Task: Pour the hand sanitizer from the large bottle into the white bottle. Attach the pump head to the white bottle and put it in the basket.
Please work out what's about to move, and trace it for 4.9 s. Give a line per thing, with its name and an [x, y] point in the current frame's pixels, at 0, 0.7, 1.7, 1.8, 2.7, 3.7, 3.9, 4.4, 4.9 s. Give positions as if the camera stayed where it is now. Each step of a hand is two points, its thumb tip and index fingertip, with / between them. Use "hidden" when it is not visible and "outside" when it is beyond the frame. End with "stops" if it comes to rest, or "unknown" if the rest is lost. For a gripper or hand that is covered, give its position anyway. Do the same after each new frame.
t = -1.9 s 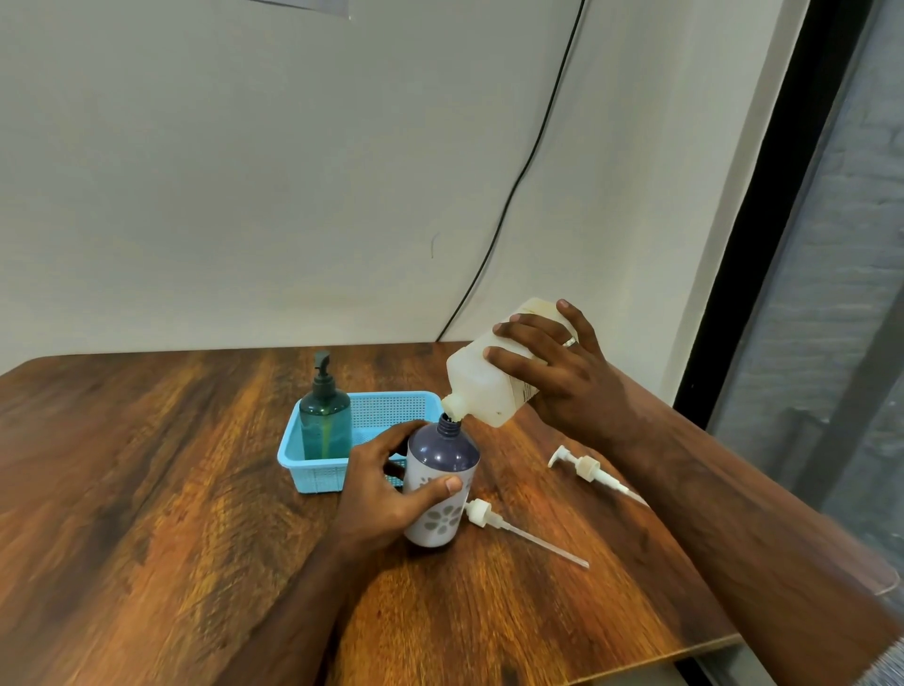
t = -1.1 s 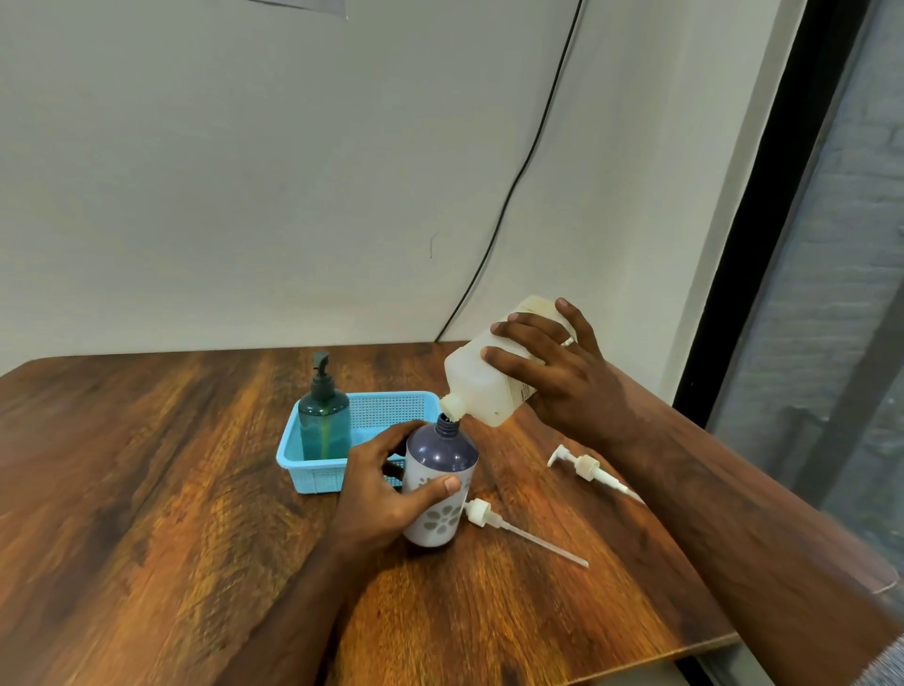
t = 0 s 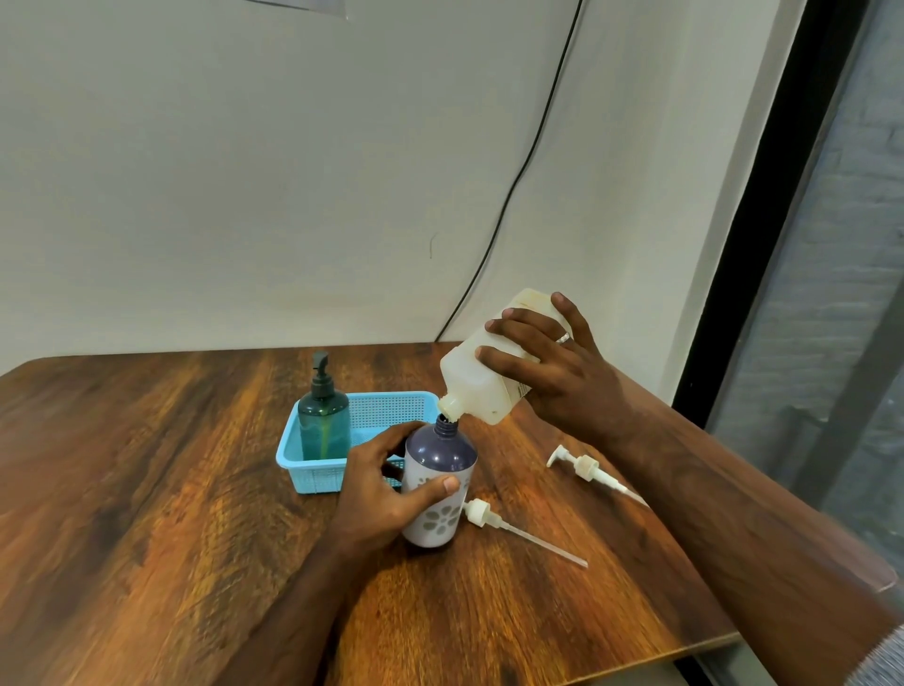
large translucent sanitizer bottle: [500, 359] [498, 359] [491, 382] [488, 394] [524, 432] [530, 435] [526, 428] stops
white pump head with short tube: [496, 521] [496, 521] [496, 521] [496, 521] [496, 521] [496, 521] [496, 521] [492, 457] [496, 334]
right hand: [509, 369]/[485, 340] [504, 371]/[484, 339] [499, 402]/[486, 350] [495, 415]/[487, 358] [493, 447]/[539, 402] [507, 450]/[571, 407] [486, 477]/[501, 452] [478, 455]/[479, 430] [492, 320]/[501, 301]

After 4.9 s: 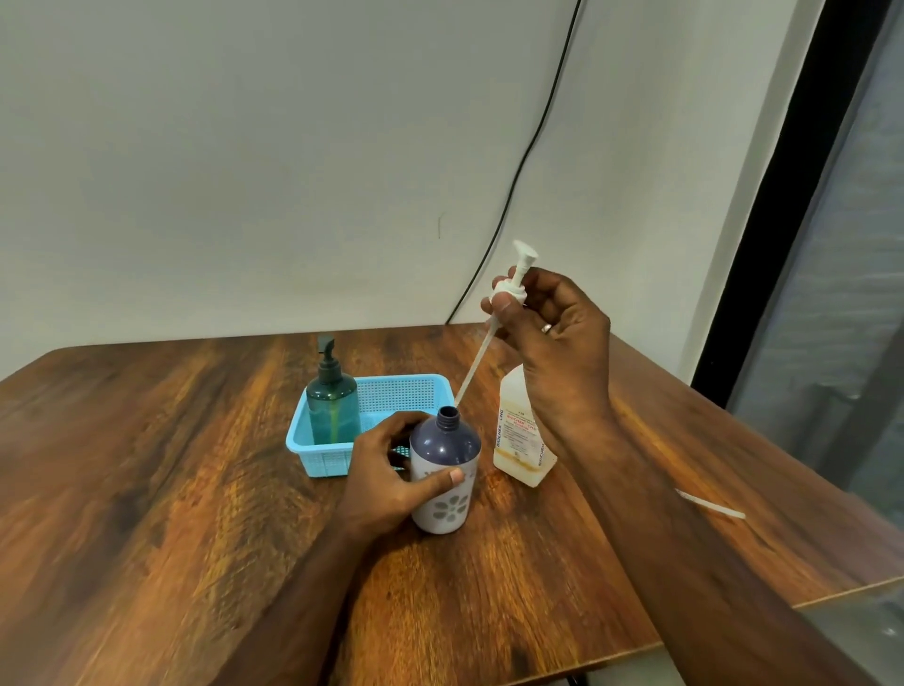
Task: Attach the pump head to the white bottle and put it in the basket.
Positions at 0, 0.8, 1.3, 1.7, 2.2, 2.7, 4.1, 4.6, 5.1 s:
white pump head with short tube: [500, 311] [493, 317] [439, 381] [442, 399] [451, 402] [447, 403] [446, 405] [440, 398] [442, 407]
left hand: [464, 471]/[440, 418] [463, 468]/[440, 416] [459, 463]/[438, 412] [457, 464]/[434, 412] [458, 463]/[437, 412] [459, 464]/[439, 414] [459, 464]/[436, 410] [455, 463]/[435, 412] [444, 465]/[435, 417]
right hand: [499, 298]/[508, 279] [493, 305]/[501, 288] [428, 400]/[435, 378] [446, 411]/[448, 394] [454, 401]/[445, 383] [449, 403]/[447, 386] [448, 406]/[455, 378] [424, 414]/[476, 402] [409, 450]/[435, 400]

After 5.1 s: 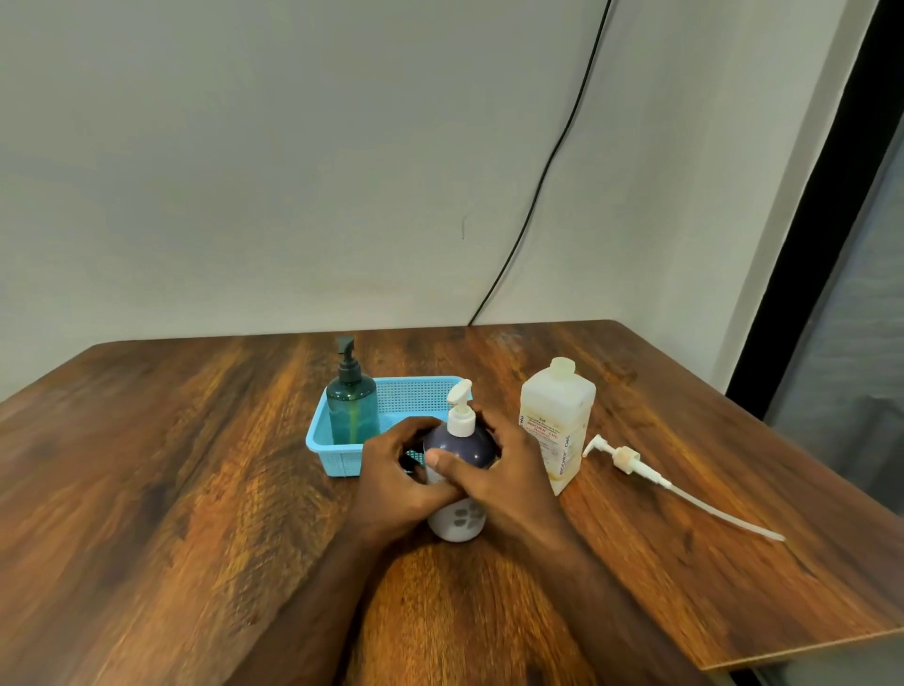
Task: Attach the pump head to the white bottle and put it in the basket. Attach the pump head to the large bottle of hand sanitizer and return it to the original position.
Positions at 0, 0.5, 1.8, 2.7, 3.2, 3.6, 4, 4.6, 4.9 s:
large translucent sanitizer bottle: [555, 423] [555, 423] [555, 423] [555, 423] [555, 423] [555, 423] [555, 423] [551, 425] [533, 422]
white and purple flower-print bottle: [459, 481] [467, 423] [434, 407] [421, 371] [421, 349] stops
white pump head with short tube: [460, 412] [485, 344] [435, 355] [422, 325] [422, 310] stops
white pump head with long tube: [651, 474] [651, 474] [651, 474] [651, 474] [651, 474] [651, 474] [651, 474] [622, 457] [626, 371]
light blue plastic basket: [388, 423] [388, 423] [388, 423] [382, 385] [388, 363] stops
left hand: [462, 471]/[453, 421] [411, 436]/[397, 409] [312, 406]/[319, 415] [312, 390]/[312, 398] [322, 364]/[326, 368] [326, 353]/[324, 353] [458, 363]/[460, 366] [601, 461]/[531, 390] [558, 443]/[511, 390]
right hand: [426, 455]/[454, 405] [443, 399]/[481, 351] [463, 379]/[471, 364] [438, 361]/[448, 356] [443, 340]/[449, 341] [430, 360]/[444, 336] [480, 361]/[473, 351] [626, 453]/[626, 449] [626, 346]/[627, 338]

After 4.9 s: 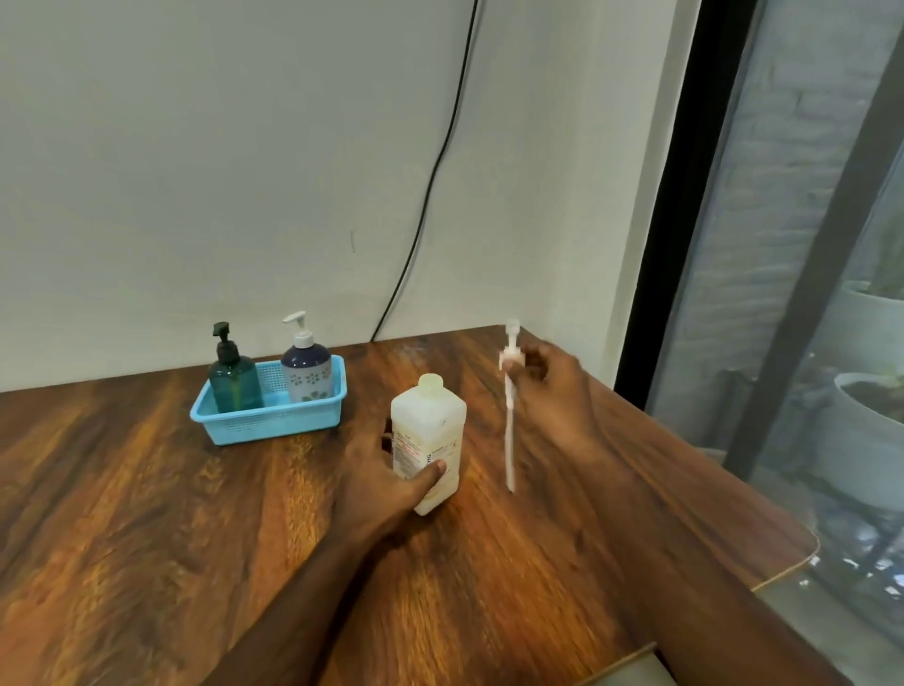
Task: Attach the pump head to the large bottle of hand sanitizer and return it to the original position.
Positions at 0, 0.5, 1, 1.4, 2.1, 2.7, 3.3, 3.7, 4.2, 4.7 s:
large translucent sanitizer bottle: [428, 443] [393, 437] [395, 437] [393, 438] [380, 437] [386, 437] [392, 438] [389, 437] [385, 436] [386, 429]
white pump head with long tube: [510, 382] [458, 277] [404, 351] [395, 361] [371, 363] [380, 361] stops
left hand: [447, 466]/[401, 414] [405, 457]/[371, 404] [406, 456]/[371, 402] [405, 445]/[371, 399] [389, 442]/[353, 399] [391, 446]/[364, 401] [393, 447]/[368, 403] [391, 447]/[364, 403] [393, 441]/[359, 399] [397, 460]/[361, 401]
right hand: [506, 358]/[507, 349] [474, 248]/[477, 241] [396, 360]/[402, 337] [373, 385]/[404, 367] [383, 369]/[400, 343] [365, 378]/[374, 348] [371, 381]/[382, 349] [357, 381]/[384, 344] [370, 373]/[402, 360] [355, 436]/[405, 384]

